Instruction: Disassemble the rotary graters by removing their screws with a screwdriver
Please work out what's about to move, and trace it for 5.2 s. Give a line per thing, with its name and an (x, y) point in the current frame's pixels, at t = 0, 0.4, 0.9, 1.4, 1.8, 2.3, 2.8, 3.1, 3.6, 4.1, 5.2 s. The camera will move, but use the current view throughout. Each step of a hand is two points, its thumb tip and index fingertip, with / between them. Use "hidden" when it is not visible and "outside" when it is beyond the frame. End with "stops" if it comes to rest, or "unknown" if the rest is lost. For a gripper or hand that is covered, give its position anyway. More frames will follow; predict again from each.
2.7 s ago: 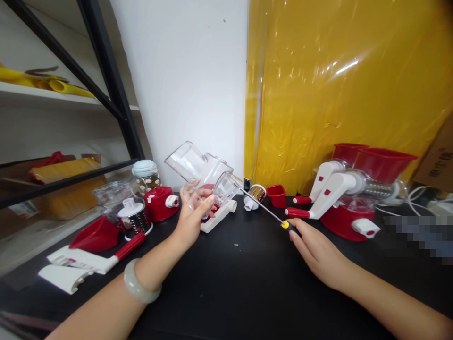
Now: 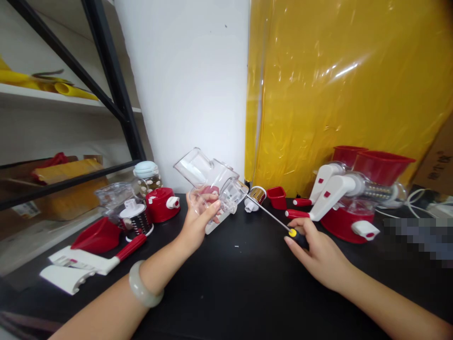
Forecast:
clear plastic grater housing: (214, 184) (214, 183) (214, 183) (213, 184) (208, 180) (206, 179) (201, 177) stops
black and yellow screwdriver: (282, 224) (281, 223) (281, 224) (280, 223) (277, 219) (278, 218) (275, 211) (276, 209) (276, 210) stops
left hand: (220, 203)/(204, 191) (218, 201)/(203, 189) (220, 202)/(203, 189) (218, 200)/(203, 190) (215, 198)/(200, 190) (213, 196)/(200, 188) (209, 194)/(196, 187) (209, 193)/(195, 187) (210, 194)/(196, 188) (207, 192)/(193, 187) (211, 194)/(196, 188)
right hand: (289, 237)/(290, 230) (291, 236)/(287, 234) (288, 235)/(293, 232) (293, 240)/(288, 224) (290, 235)/(284, 214) (287, 234)/(289, 229) (291, 230)/(288, 218) (293, 226)/(295, 211) (294, 227)/(293, 220) (294, 230)/(285, 218) (290, 232)/(290, 216)

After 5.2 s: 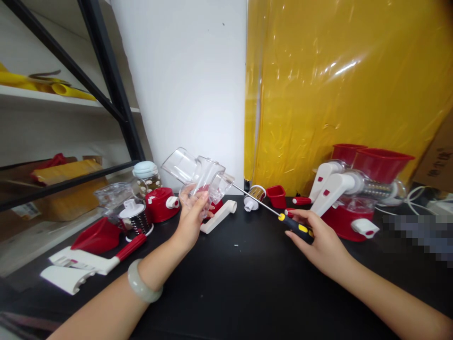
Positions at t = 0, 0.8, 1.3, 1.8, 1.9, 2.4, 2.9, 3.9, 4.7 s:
right hand: (289, 230)/(289, 214) (286, 233)/(284, 226) (286, 238)/(281, 231) (290, 232)/(290, 224) (289, 232)/(290, 223) (290, 232)/(290, 225) (292, 231)/(286, 223) (290, 233)/(289, 225) (288, 233)/(283, 225)

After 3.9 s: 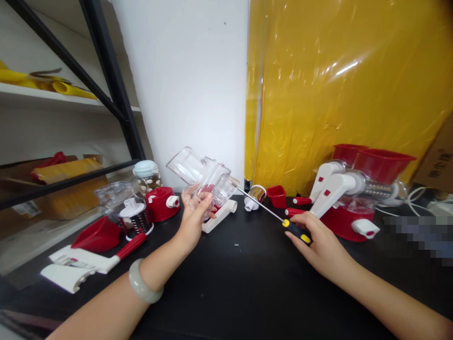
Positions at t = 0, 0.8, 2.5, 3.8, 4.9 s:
clear plastic grater housing: (204, 178) (204, 178) (216, 181) (232, 185) (218, 133)
black and yellow screwdriver: (277, 216) (275, 217) (309, 210) (280, 186) (280, 190)
left hand: (212, 195)/(197, 188) (212, 196)/(197, 189) (216, 197)/(201, 185) (231, 205)/(211, 189) (218, 147)/(199, 136)
right hand: (290, 233)/(290, 225) (289, 233)/(283, 225) (295, 224)/(297, 232) (262, 196)/(261, 190) (281, 205)/(272, 218)

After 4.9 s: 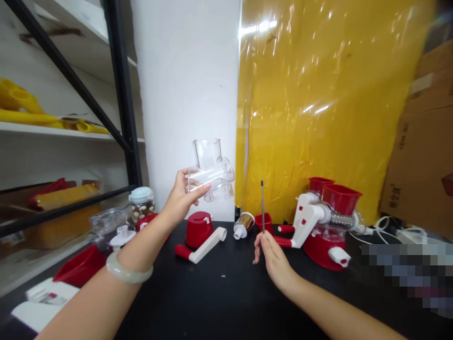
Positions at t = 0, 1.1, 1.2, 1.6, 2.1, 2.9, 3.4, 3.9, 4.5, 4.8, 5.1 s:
black and yellow screwdriver: (263, 219) (248, 242) (248, 242) (248, 242) (248, 242) (250, 250) (248, 254) (248, 257) (247, 260) stops
left hand: (210, 185)/(196, 173) (210, 193)/(197, 182) (210, 193)/(197, 182) (210, 195)/(198, 183) (208, 195)/(199, 183) (208, 197)/(199, 183) (209, 196)/(199, 182) (209, 196)/(200, 181) (209, 196)/(200, 180) (208, 196)/(199, 181) (213, 194)/(203, 179)
right hand: (263, 233)/(257, 246) (247, 253)/(249, 268) (247, 252)/(249, 268) (247, 252)/(249, 269) (248, 251)/(243, 266) (249, 246)/(240, 252) (240, 254)/(248, 257) (241, 250)/(248, 256) (241, 252)/(247, 259) (243, 250)/(235, 252) (242, 251)/(247, 257)

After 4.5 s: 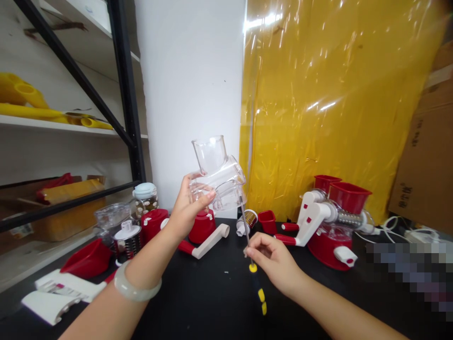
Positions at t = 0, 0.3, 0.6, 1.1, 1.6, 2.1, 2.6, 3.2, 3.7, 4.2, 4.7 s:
clear plastic grater housing: (217, 176) (218, 175) (221, 174) (234, 171) (238, 170) stops
black and yellow screwdriver: (251, 258) (252, 259) (253, 258) (259, 250) (260, 251) (262, 253) (262, 255) (261, 257) (261, 258) (258, 260) (256, 261)
left hand: (214, 192)/(203, 176) (213, 192)/(203, 177) (218, 190)/(207, 175) (231, 187)/(218, 169) (234, 187)/(221, 168) stops
right hand: (245, 250)/(251, 256) (247, 248)/(239, 249) (247, 248)/(251, 254) (257, 234)/(247, 233) (258, 233)/(250, 231) (257, 235)/(252, 233) (257, 235)/(254, 235) (262, 228)/(250, 223) (260, 226)/(250, 221) (257, 218)/(249, 218) (256, 218)/(249, 215)

